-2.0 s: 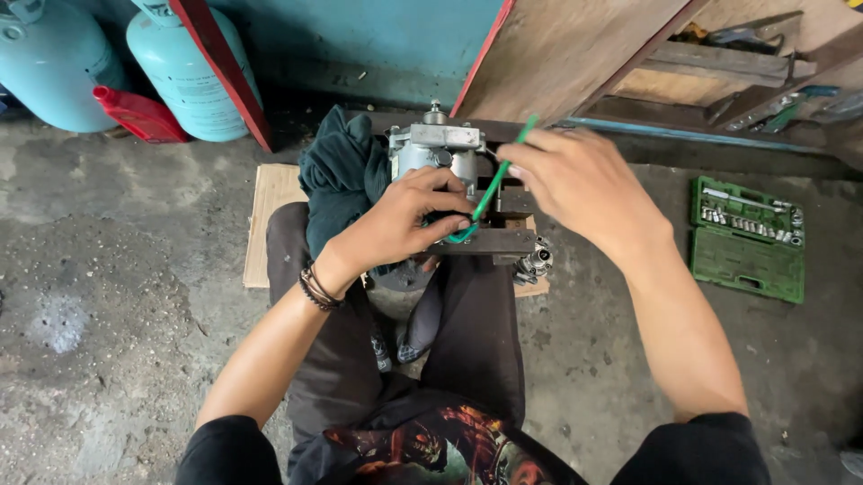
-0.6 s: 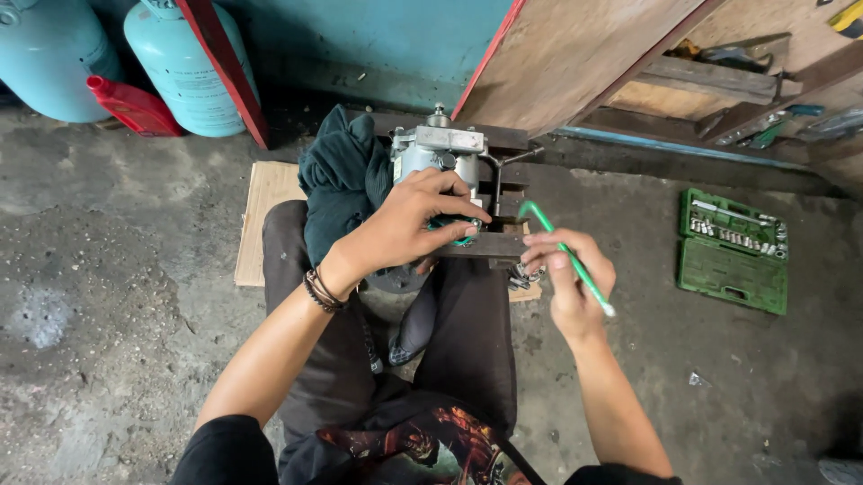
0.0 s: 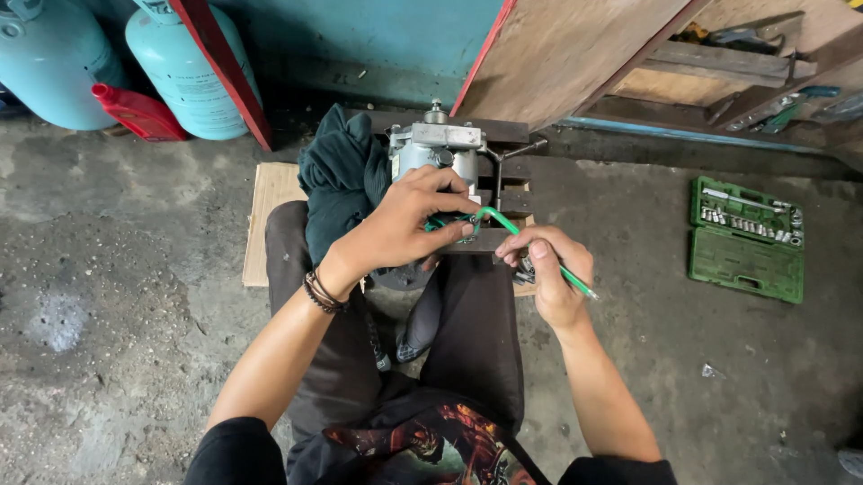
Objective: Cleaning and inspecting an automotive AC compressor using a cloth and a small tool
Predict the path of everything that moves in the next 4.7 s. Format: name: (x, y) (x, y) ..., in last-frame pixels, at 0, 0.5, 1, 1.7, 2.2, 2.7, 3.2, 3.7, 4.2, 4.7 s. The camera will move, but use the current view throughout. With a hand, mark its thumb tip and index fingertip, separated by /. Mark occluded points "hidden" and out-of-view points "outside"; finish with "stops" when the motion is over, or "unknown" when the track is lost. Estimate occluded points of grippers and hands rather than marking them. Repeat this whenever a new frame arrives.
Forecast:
green hex key: (531, 245) (530, 220) (445, 170) (513, 253) (486, 167) (456, 235) (509, 265) (517, 191) (444, 181) (454, 269)
right hand: (535, 244)/(510, 247) (544, 214)/(542, 210) (412, 165)/(420, 160) (524, 307)/(515, 286) (476, 123)/(473, 113) (396, 298)/(397, 281) (514, 347)/(502, 304) (563, 148)/(553, 159) (411, 154)/(399, 127) (424, 318)/(423, 309)

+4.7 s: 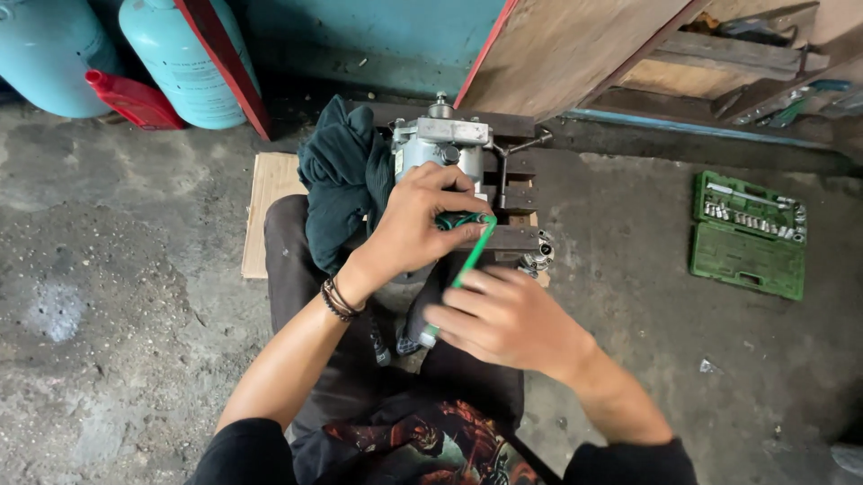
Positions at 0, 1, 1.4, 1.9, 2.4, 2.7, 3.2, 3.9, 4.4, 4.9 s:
green hex key: (465, 269) (533, 186) (527, 178) (460, 193) (478, 242) (504, 286) (518, 284) (526, 300) (541, 313) (526, 240)
green plastic port cap: hidden hidden hidden hidden hidden (470, 236) (481, 225) (486, 265) (533, 287) (524, 223)
small silver bolt: hidden hidden hidden hidden hidden (479, 212) (469, 223) (452, 241) (456, 283) hidden
left hand: (486, 231)/(489, 215) (496, 234)/(492, 216) (497, 233)/(494, 217) (491, 238)/(490, 222) (487, 226)/(486, 213) (490, 225)/(488, 212) (484, 208)/(485, 198) (466, 248)/(475, 236) (465, 285)/(466, 280) (494, 264)/(502, 245)
right hand: (435, 318)/(433, 309) (602, 139)/(583, 167) (556, 114)/(563, 140) (389, 152)/(429, 166) (381, 300)/(387, 286) (495, 318)/(498, 302) (570, 235)/(541, 261) (488, 290)/(485, 274) (508, 297)/(499, 290) (512, 239)/(528, 236)

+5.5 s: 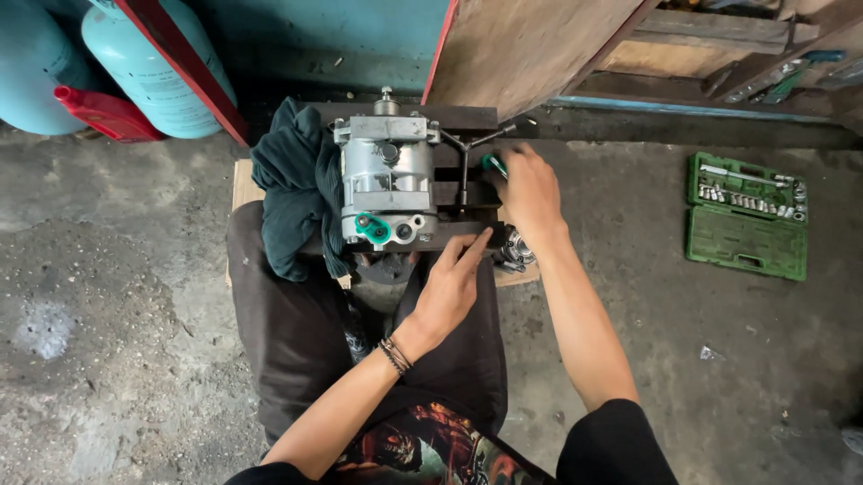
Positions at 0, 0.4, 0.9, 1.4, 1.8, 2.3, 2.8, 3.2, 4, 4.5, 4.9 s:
green hex key: (500, 166) (499, 162) (536, 261) (547, 216) (515, 147) (515, 154) (498, 173) (465, 190) (456, 188) stops
left hand: (477, 258)/(492, 229) (477, 252)/(489, 227) (490, 248)/(485, 234) (483, 264)/(480, 258) (476, 289)/(467, 294) (469, 285)/(466, 295) (462, 294)/(463, 299) (454, 320)/(457, 312) (410, 271)/(366, 222) (435, 243)/(405, 196) (434, 250)/(408, 197)
right hand: (491, 178)/(496, 160) (491, 171)/(492, 155) (490, 238)/(490, 225) (508, 191)/(509, 185) (502, 156)/(505, 156) (496, 166)/(503, 144) (494, 151)/(492, 167) (463, 226)/(461, 203) (419, 245)/(417, 227) (420, 232)/(421, 234) (423, 234)/(426, 234)

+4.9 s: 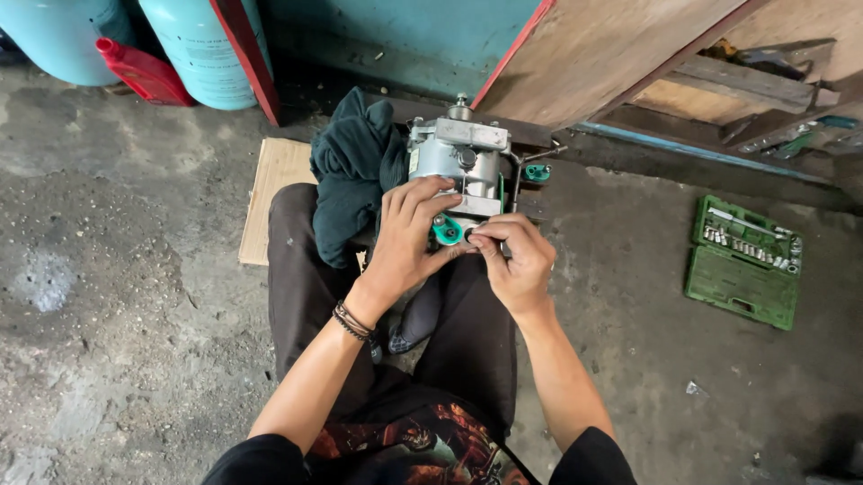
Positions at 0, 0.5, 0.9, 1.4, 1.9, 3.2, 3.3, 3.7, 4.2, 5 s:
right hand: (472, 232)/(474, 232) (471, 244)/(465, 228) (478, 237)/(481, 231) (486, 239)/(480, 235) (500, 230)/(483, 228) (482, 240)/(492, 229) (481, 239)/(490, 228) (486, 236)/(482, 228) (498, 215)/(492, 218) (491, 259)/(493, 256)

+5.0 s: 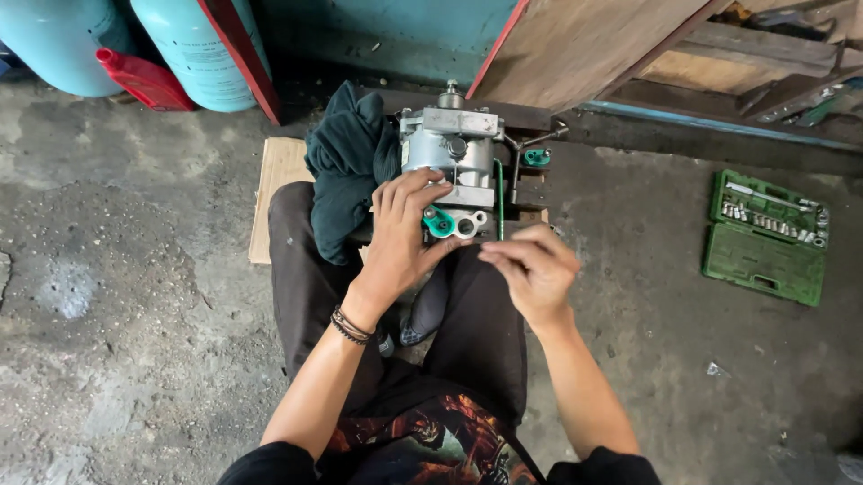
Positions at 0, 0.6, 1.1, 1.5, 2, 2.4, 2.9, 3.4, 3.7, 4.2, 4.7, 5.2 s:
green hex key: (500, 199) (500, 199) (500, 199) (500, 199) (500, 199) (500, 199) (500, 199) (508, 191) (526, 191) (494, 235) (490, 235) (483, 234)
left hand: (476, 239)/(453, 180) (468, 239)/(453, 176) (465, 235)/(455, 177) (465, 233)/(456, 176) (462, 240)/(458, 187) (455, 236)/(459, 202) (443, 215)/(454, 205) (442, 220)/(450, 201) stops
right hand: (482, 249)/(484, 246) (518, 241)/(519, 263) (472, 241)/(478, 218) (463, 241)/(471, 214) (465, 232)/(466, 220) (466, 233)/(472, 218) (543, 205)/(543, 196) (505, 216)/(514, 221) (532, 220)/(528, 226) (530, 257)/(515, 264) (519, 257)/(504, 268) (506, 268)/(498, 263)

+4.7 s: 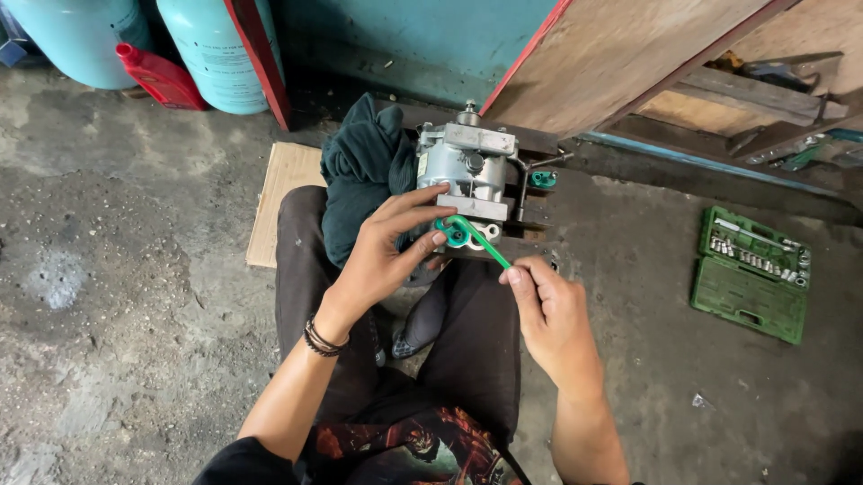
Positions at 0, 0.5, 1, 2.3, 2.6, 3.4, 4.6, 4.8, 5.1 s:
green hex key: (491, 249) (483, 246) (460, 253) (492, 216) (482, 187) (404, 240) (456, 169) (425, 164) (432, 200)
left hand: (447, 237)/(457, 212) (443, 239)/(458, 210) (440, 233)/(458, 210) (452, 234)/(457, 217) (450, 234)/(456, 219) (445, 233)/(456, 216) (449, 231)/(454, 214) (449, 231)/(451, 216) (426, 229)/(444, 216)
right hand: (517, 273)/(502, 283) (504, 283)/(497, 278) (477, 294)/(477, 289) (528, 214)/(527, 211) (500, 174)/(513, 151) (335, 276)/(328, 279) (457, 108)/(446, 91) (388, 115)/(379, 76) (333, 216)/(328, 178)

